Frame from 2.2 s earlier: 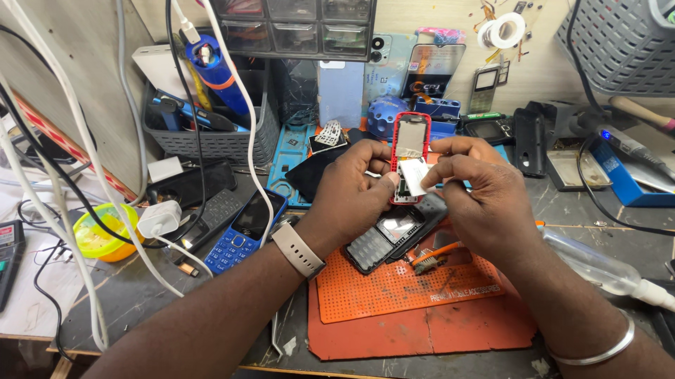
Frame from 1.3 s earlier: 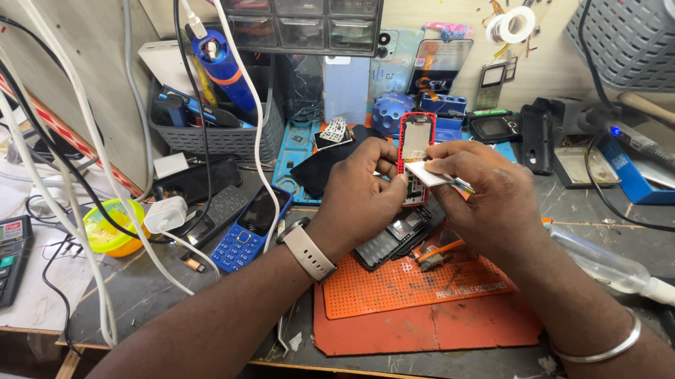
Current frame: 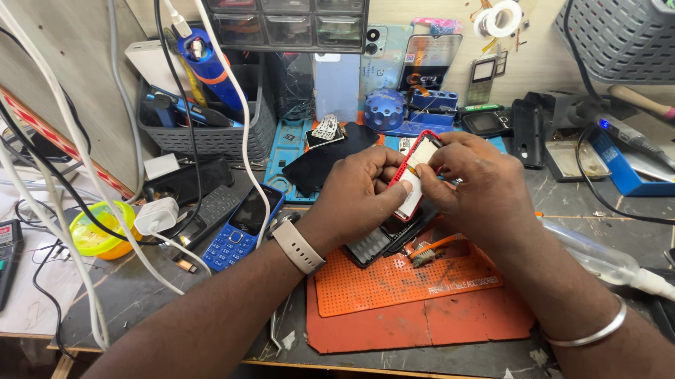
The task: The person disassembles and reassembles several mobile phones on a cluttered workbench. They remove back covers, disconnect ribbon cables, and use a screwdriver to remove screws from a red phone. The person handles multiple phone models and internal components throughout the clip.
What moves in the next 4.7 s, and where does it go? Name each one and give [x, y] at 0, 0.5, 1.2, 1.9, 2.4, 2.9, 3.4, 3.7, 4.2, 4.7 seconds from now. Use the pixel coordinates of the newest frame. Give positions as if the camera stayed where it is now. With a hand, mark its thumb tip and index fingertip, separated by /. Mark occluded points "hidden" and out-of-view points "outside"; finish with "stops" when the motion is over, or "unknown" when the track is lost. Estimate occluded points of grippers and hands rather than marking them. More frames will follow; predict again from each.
red opened keypad phone: [415, 175] [413, 177] [407, 177] [405, 183] [405, 185] [403, 182] [402, 181] [400, 179] [403, 180] [406, 181]
left hand: [407, 186]/[408, 169] [405, 185]/[410, 170] [399, 181]/[407, 163] [399, 182]/[404, 174] [397, 182]/[406, 175] [394, 181]/[402, 170] [394, 180]/[404, 168] [388, 179]/[401, 165] [393, 180]/[403, 164] [396, 182]/[405, 165]

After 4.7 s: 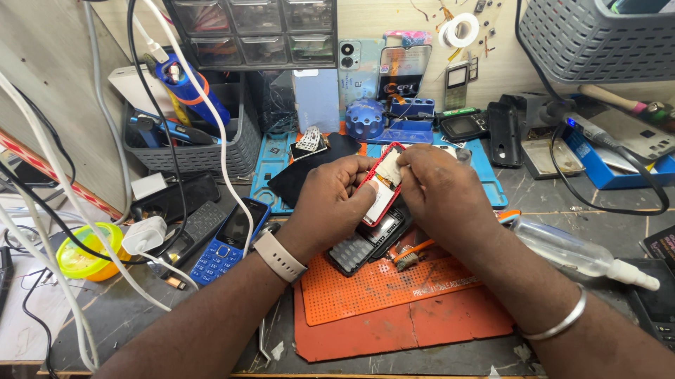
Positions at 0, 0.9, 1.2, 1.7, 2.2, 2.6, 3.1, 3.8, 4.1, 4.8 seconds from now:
left hand: [374, 185]/[382, 169] [372, 182]/[382, 165] [372, 180]/[381, 160] [370, 177]/[378, 156] [372, 186]/[378, 171] [373, 183]/[381, 168] [372, 186]/[381, 173] [369, 184]/[377, 167] [371, 181]/[377, 166] [370, 185]/[378, 171]
right hand: [398, 175]/[401, 162] [396, 180]/[402, 157] [395, 177]/[397, 162] [399, 187]/[386, 178] [407, 222]/[391, 188] [403, 178]/[403, 171] [403, 192]/[394, 185] [397, 184]/[400, 175] [386, 189]/[394, 177] [396, 180]/[401, 175]

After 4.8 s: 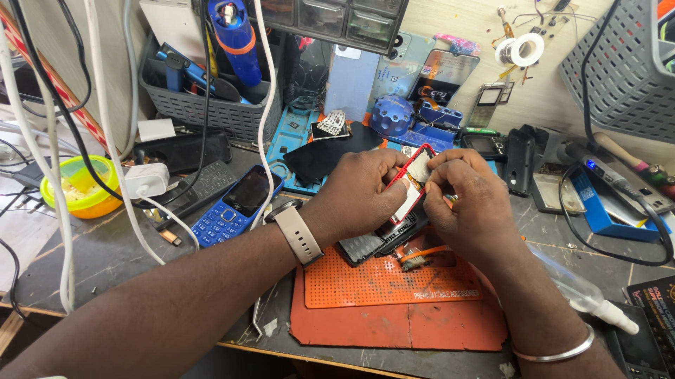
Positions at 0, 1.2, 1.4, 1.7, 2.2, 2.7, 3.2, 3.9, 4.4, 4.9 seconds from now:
red opened keypad phone: [410, 183] [406, 179] [410, 178] [413, 180] [413, 180] [418, 186] [417, 179] [429, 185] [414, 189] [419, 196]
silver precision screwdriver: hidden hidden hidden hidden hidden hidden [453, 191] [471, 191] hidden hidden
left hand: [402, 185]/[411, 173] [396, 177]/[406, 160] [396, 175]/[404, 158] [399, 178]/[407, 160] [402, 180]/[410, 161] [410, 185]/[419, 166] [410, 181]/[421, 161] [420, 186]/[429, 165] [413, 177]/[416, 168] [418, 185]/[422, 169]
right hand: [427, 187]/[434, 183] [445, 174]/[451, 173] [459, 171]/[458, 166] [448, 170]/[450, 177] [437, 186]/[440, 180] [431, 190]/[439, 189] [430, 190]/[439, 180] [447, 175]/[449, 179] [434, 184]/[435, 182] [438, 184]/[441, 184]

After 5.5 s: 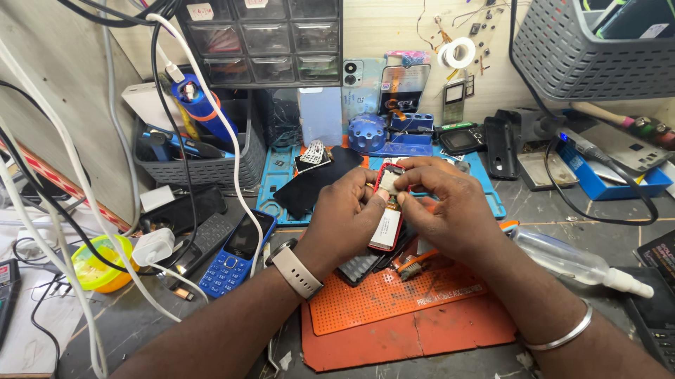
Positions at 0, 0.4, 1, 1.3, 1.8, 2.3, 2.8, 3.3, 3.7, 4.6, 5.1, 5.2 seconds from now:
red opened keypad phone: [387, 206] [391, 211] [400, 210] [399, 210] [386, 202] [386, 204] [381, 202] [372, 188] [352, 175] [360, 184] stops
silver precision screwdriver: hidden hidden hidden hidden [426, 189] [429, 192] [430, 195] [431, 197] [432, 199] [430, 166] [437, 166] [436, 165]
left hand: [385, 195]/[386, 184] [387, 202]/[392, 186] [391, 204]/[396, 187] [388, 203]/[395, 188] [378, 194]/[382, 175] [380, 196]/[381, 179] [371, 192]/[378, 176] [361, 181]/[367, 166] [347, 169]/[348, 157] [349, 175]/[361, 168] [352, 176]/[364, 173] [353, 177]/[364, 174]
right hand: [402, 197]/[401, 186] [397, 201]/[405, 197] [409, 187]/[418, 189] [412, 184]/[415, 184] [394, 189]/[404, 183] [401, 178]/[411, 179] [413, 170]/[423, 172] [387, 217]/[384, 198] [438, 164]/[433, 156] [432, 173]/[437, 164] [418, 175]/[430, 157] [417, 175]/[427, 157]

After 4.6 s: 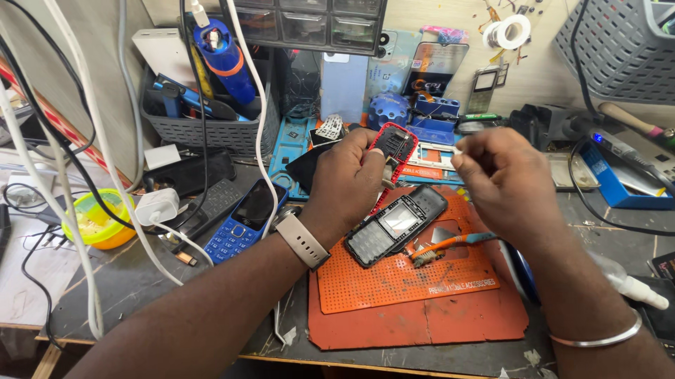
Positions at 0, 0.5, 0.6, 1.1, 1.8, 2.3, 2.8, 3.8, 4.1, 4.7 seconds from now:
red opened keypad phone: [384, 163] [384, 166] [387, 167] [387, 178] [388, 181] [390, 171] [397, 171] [400, 182] [401, 174] [408, 188]
silver precision screwdriver: [460, 153] [476, 152] [475, 152] [459, 164] [480, 157] [493, 156] [469, 171] [482, 150] [459, 167] [483, 145]
left hand: [374, 151]/[386, 146] [378, 153]/[389, 152] [378, 155]/[389, 153] [381, 162]/[391, 162] [383, 158]/[397, 169] [382, 160]/[396, 150] [390, 164]/[388, 169] [390, 169]/[394, 171] [392, 166]/[388, 174] [398, 173]/[411, 166]
right hand: [462, 161]/[467, 152] [453, 160]/[470, 142] [451, 160]/[466, 142] [436, 175]/[438, 163] [453, 160]/[460, 149] [458, 159]/[468, 146] [438, 170]/[446, 158] [452, 156]/[458, 144] [433, 168]/[439, 159] [466, 148]/[464, 143]

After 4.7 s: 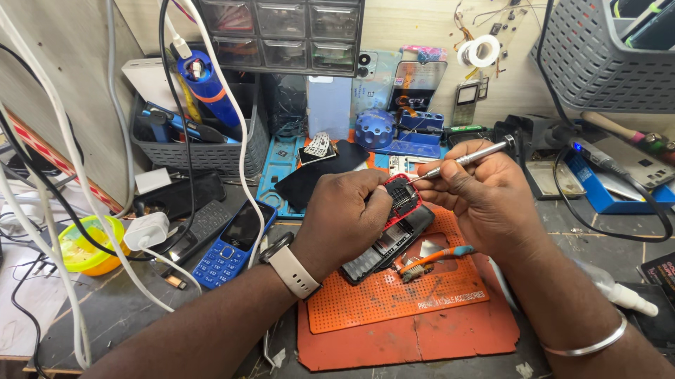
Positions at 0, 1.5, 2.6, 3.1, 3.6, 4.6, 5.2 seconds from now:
red opened keypad phone: [392, 205] [378, 189] [384, 192] [388, 198] [391, 207] [398, 217] [404, 213]
silver precision screwdriver: [464, 160] [465, 165] [460, 162] [490, 159] [464, 177] [469, 168] [463, 167]
left hand: [382, 191]/[395, 183] [371, 173]/[381, 188] [370, 175]/[387, 179] [377, 184]/[394, 183] [382, 192]/[397, 195] [385, 197]/[403, 196] [398, 224]/[400, 184]
right hand: [449, 163]/[447, 158] [438, 169]/[444, 159] [453, 158]/[447, 162] [466, 159]/[465, 155] [438, 180]/[440, 170] [453, 169]/[445, 173] [460, 159]/[442, 173]

